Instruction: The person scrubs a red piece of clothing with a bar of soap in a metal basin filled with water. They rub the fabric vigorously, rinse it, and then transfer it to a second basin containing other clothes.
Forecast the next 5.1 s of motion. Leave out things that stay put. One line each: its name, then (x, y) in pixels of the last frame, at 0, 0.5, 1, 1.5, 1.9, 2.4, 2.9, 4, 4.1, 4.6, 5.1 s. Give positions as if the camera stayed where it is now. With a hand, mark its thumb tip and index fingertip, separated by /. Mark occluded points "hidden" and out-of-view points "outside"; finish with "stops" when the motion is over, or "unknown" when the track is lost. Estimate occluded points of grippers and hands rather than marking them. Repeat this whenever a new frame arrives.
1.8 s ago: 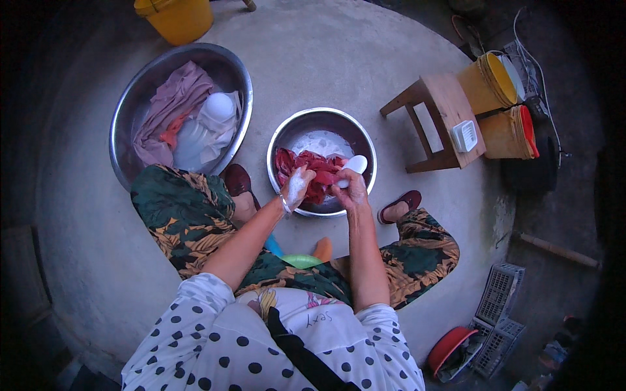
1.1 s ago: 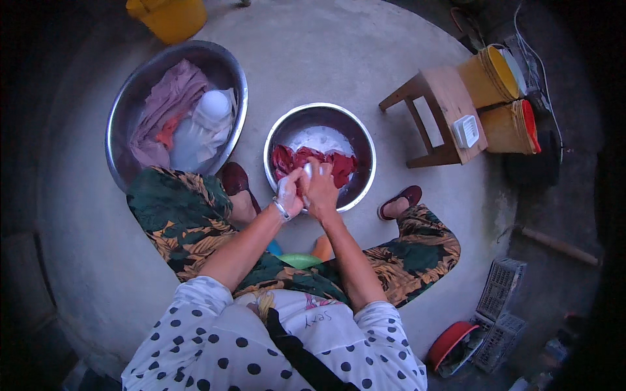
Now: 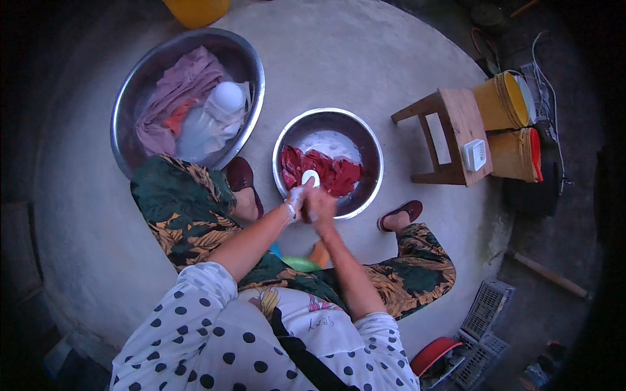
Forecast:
left hand: (314, 183)/(325, 190) (326, 183)/(330, 188) (303, 186)/(318, 173) (326, 189)/(329, 190) (321, 183)/(328, 185) (319, 173)/(320, 178) (321, 184)/(325, 189) (318, 174)/(321, 185) (321, 182)/(326, 193) (317, 171)/(322, 179) (328, 184)/(333, 189)
right hand: (311, 191)/(312, 192) (336, 179)/(330, 189) (346, 181)/(345, 180) (337, 181)/(337, 183) (323, 176)/(319, 191) (337, 175)/(333, 182) (330, 178)/(329, 186) (317, 180)/(316, 187) (330, 179)/(330, 188) (333, 179)/(328, 184) (335, 174)/(332, 184)

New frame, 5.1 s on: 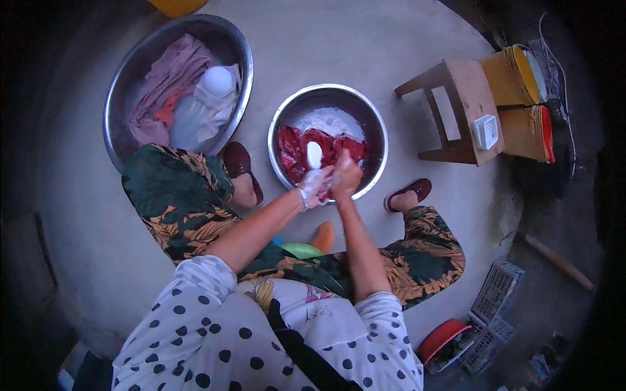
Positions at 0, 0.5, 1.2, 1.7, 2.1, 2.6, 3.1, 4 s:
left hand: (329, 165)/(335, 170) (313, 168)/(318, 161) (329, 161)/(330, 169) (318, 170)/(322, 161) (320, 143)/(331, 154) (324, 163)/(326, 173) (310, 142)/(315, 138) (317, 153)/(325, 164)
right hand: (335, 154)/(333, 164) (343, 156)/(340, 158) (321, 164)/(325, 169) (341, 160)/(342, 163) (349, 158)/(349, 155) (324, 162)/(324, 166) (326, 180)/(327, 162) (314, 165)/(318, 165)

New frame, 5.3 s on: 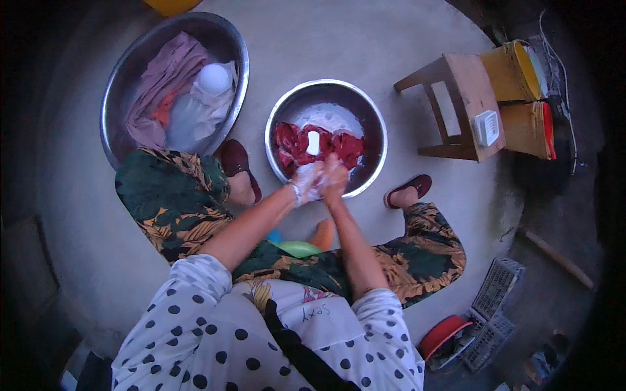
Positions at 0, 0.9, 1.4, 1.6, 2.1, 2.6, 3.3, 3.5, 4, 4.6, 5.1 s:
red garment: (322, 147) (320, 149) (321, 149) (320, 152) (321, 157) (322, 151) (321, 158) (322, 155) (307, 155) (310, 157) (326, 144)
white bar of soap: (313, 143) (313, 143) (313, 143) (313, 143) (313, 143) (313, 143) (313, 143) (313, 143) (313, 143) (342, 147) (338, 180)
left hand: (321, 163)/(323, 169) (316, 162)/(319, 166) (327, 156)/(329, 161) (313, 155)/(310, 149) (308, 159)/(316, 157) (312, 164)/(317, 171) (314, 166)/(309, 172) (306, 171)/(299, 172) (313, 181)/(309, 178) (306, 181)/(300, 179) (307, 135)/(309, 137)
right hand: (326, 158)/(327, 163) (311, 160)/(316, 167) (330, 156)/(327, 165) (319, 165)/(315, 168) (348, 153)/(346, 153) (301, 164)/(307, 174) (356, 150)/(356, 148) (362, 148)/(366, 145) (315, 149)/(321, 138) (345, 151)/(346, 137) (349, 165)/(347, 165)

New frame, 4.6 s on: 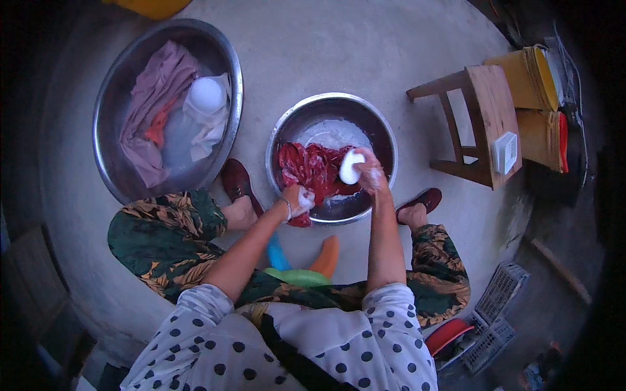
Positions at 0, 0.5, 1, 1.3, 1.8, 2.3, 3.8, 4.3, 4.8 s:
red garment: (315, 174) (333, 175) (327, 173) (327, 171) (316, 154) (313, 167) (321, 164) (322, 163) (317, 166)
white bar of soap: (350, 167) (345, 198) (326, 198) (332, 189) (346, 194) (347, 199) (342, 223) (380, 198) (376, 199)
left hand: (310, 200)/(304, 198) (311, 165)/(314, 165) (315, 173)/(325, 168) (310, 171)/(315, 167) (309, 161)/(306, 159) (307, 149)/(307, 154) (327, 156)/(315, 155) (330, 173)/(329, 149) (334, 181)/(344, 177)
right hand: (354, 169)/(356, 154) (357, 180)/(355, 180) (338, 177)/(330, 168) (344, 164)/(340, 156) (349, 155)/(345, 153) (349, 188)/(347, 177) (338, 225)/(318, 205) (390, 170)/(391, 159) (362, 163)/(352, 159)

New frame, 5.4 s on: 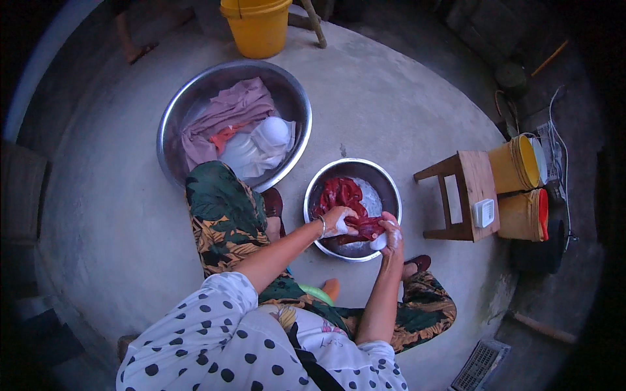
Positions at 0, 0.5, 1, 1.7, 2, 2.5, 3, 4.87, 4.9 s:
white bar of soap: (379, 241) hidden hidden hidden hidden (332, 209) stops
left hand: (354, 237)/(357, 217) (358, 218)/(369, 220) (354, 220)/(359, 220) (348, 221)/(360, 221) (341, 220)/(349, 222) (336, 214)/(342, 220) (357, 226)/(356, 239) (352, 233)/(348, 230) (349, 233)/(345, 227)
right hand: (380, 222)/(382, 214) (365, 210)/(377, 201) (380, 214)/(378, 207) (352, 214)/(354, 203) (344, 211)/(350, 203) (371, 213)/(347, 212) (359, 224)/(355, 231) (362, 219)/(361, 221) (364, 220)/(363, 221)

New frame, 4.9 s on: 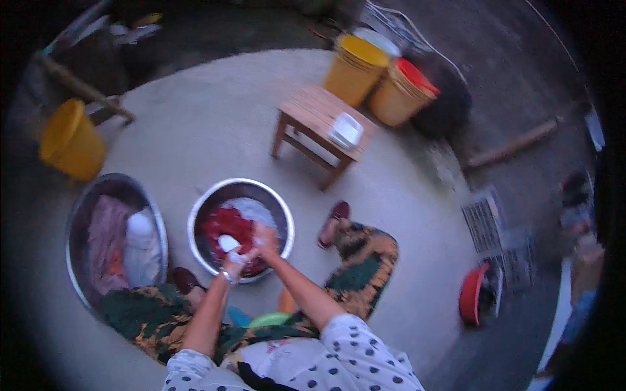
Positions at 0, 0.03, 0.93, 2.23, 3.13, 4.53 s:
left hand: (254, 249)/(252, 247) (253, 250)/(249, 247) (245, 239)/(249, 242) (241, 243)/(246, 241) (247, 243)/(249, 246) (240, 237)/(241, 241)
right hand: (254, 230)/(256, 231) (255, 230)/(257, 230) (244, 238)/(248, 240) (246, 237)/(252, 238) (246, 240)/(250, 244) (237, 238)/(247, 236)

